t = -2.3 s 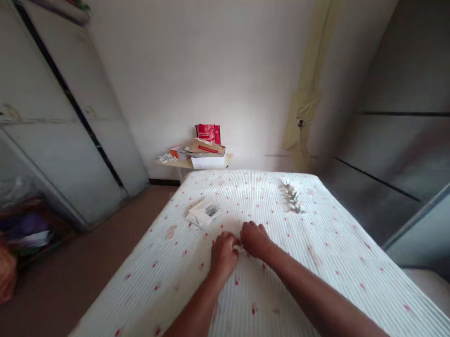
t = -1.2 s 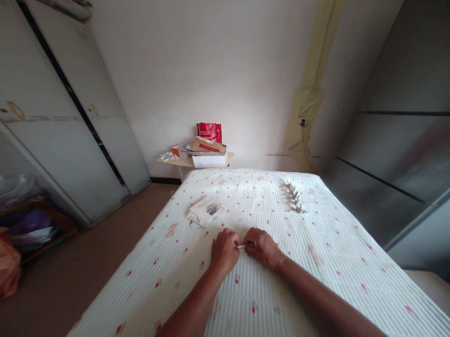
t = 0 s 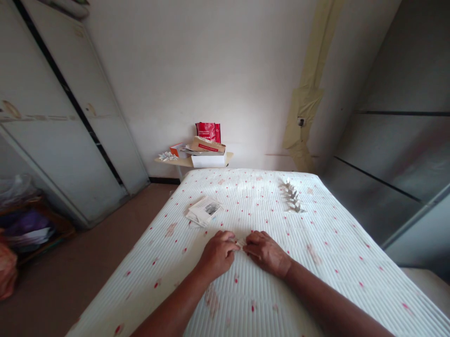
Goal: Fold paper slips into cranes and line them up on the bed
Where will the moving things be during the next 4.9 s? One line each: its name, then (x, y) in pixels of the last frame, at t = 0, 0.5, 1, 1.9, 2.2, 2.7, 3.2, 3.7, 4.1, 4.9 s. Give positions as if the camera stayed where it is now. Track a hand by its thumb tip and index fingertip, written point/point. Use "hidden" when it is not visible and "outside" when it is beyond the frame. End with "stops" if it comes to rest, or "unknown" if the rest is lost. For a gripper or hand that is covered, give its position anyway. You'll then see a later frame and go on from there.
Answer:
left hand: (230, 252)/(241, 251) (234, 256)/(241, 255) (237, 247)/(236, 242) (240, 242)/(239, 249) (239, 250)/(238, 257) (241, 251)/(239, 256) (239, 248)/(239, 255) (237, 249)/(239, 252) (237, 249)/(239, 247) (237, 249)/(243, 249)
right hand: (248, 253)/(244, 255) (251, 253)/(248, 257) (252, 246)/(246, 239) (245, 240)/(250, 246) (249, 246)/(250, 251) (249, 249)/(251, 254) (251, 249)/(250, 253) (251, 246)/(248, 249) (250, 247)/(248, 248) (255, 240)/(247, 244)

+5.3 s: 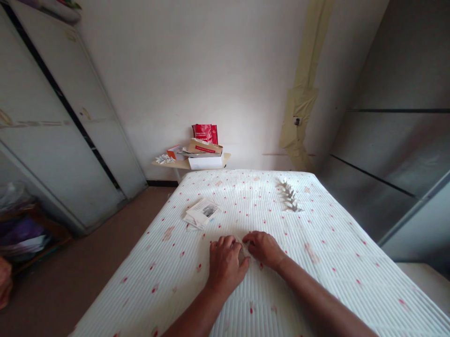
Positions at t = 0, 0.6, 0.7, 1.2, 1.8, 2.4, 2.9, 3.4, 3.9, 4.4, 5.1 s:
left hand: (247, 258)/(243, 251) (254, 263)/(247, 251) (253, 262)/(247, 252) (228, 253)/(238, 253) (233, 255)/(234, 263) (231, 254)/(236, 262) (231, 256)/(236, 260) (232, 252)/(235, 257) (232, 250)/(234, 252) (230, 254)/(233, 250) (231, 253)/(235, 254)
right hand: (254, 245)/(243, 243) (247, 242)/(239, 246) (248, 244)/(240, 247) (248, 251)/(241, 250) (243, 254)/(244, 258) (242, 253)/(242, 257) (245, 251)/(243, 256) (243, 248)/(242, 255) (246, 247)/(243, 251) (248, 250)/(243, 244) (244, 248)/(241, 245)

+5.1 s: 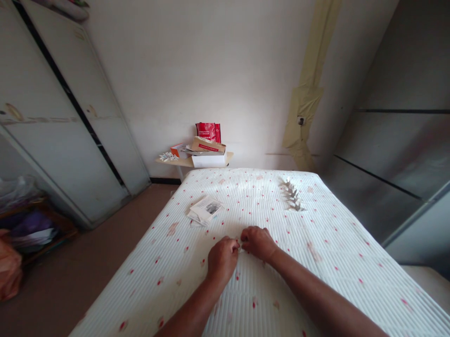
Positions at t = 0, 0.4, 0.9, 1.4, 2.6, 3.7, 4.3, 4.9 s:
right hand: (247, 245)/(243, 242) (245, 249)/(242, 244) (246, 247)/(244, 247) (246, 247)/(245, 250) (246, 249)/(247, 254) (247, 247)/(248, 252) (242, 246)/(243, 248) (243, 243)/(245, 249)

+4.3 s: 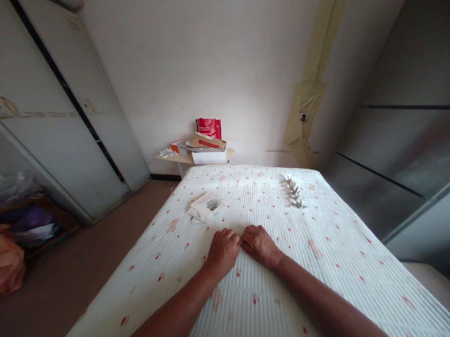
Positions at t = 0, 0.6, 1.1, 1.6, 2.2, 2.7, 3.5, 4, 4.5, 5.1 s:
folded white paper slip: (240, 243) (239, 241) (239, 241) (243, 243) (242, 243) (244, 226) (246, 233) stops
left hand: (236, 243)/(237, 246) (234, 243)/(236, 249) (234, 241)/(235, 249) (235, 242)/(235, 250) (235, 245)/(241, 243) (238, 230)/(239, 234) (245, 235)/(246, 238) (249, 240)/(247, 241) stops
right hand: (243, 242)/(244, 245) (243, 240)/(245, 245) (245, 240)/(247, 245) (250, 240)/(252, 244) (250, 240)/(253, 245) (260, 224)/(259, 224) (250, 235)/(252, 240) (252, 235)/(252, 241) (251, 238)/(252, 244) (251, 233)/(253, 242)

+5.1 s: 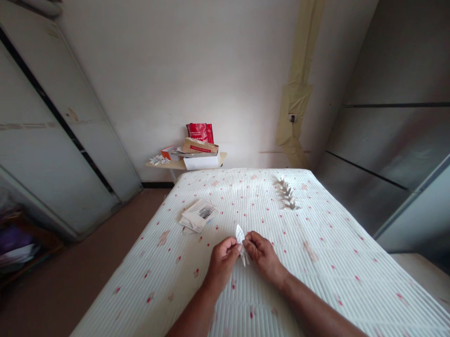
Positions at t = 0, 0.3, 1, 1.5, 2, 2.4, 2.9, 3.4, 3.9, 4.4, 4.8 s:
folded white paper slip: (241, 242) (241, 241) (246, 243) (246, 243) (249, 256) (251, 257) (250, 258) (254, 258) (247, 259) (243, 256) (247, 259)
left hand: (241, 246)/(241, 252) (242, 245)/(241, 251) (246, 250)/(245, 257) (244, 250)/(243, 261) (241, 257)/(244, 264) (240, 272)/(250, 265) (242, 269)/(247, 267) (241, 271)/(250, 263) (238, 272)/(247, 266) (237, 253)/(237, 254) (236, 254)/(237, 253)
right hand: (245, 241)/(248, 250) (245, 238)/(247, 247) (245, 240)/(251, 250) (247, 236)/(252, 247) (257, 257)/(255, 265) (263, 255)/(256, 255) (251, 259)/(253, 259) (272, 252)/(267, 254) (254, 252)/(247, 255) (248, 254)/(249, 254) (256, 253)/(254, 255)

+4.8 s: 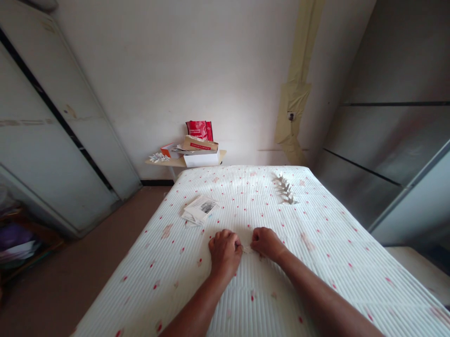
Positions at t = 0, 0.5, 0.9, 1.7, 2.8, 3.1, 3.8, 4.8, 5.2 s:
right hand: (256, 245)/(254, 246) (252, 245)/(247, 247) (248, 251)/(247, 249) (264, 249)/(260, 249) (264, 243)/(261, 244) (268, 243)/(260, 242) (262, 246)/(254, 246) (256, 242)/(253, 251) (252, 247)/(250, 248)

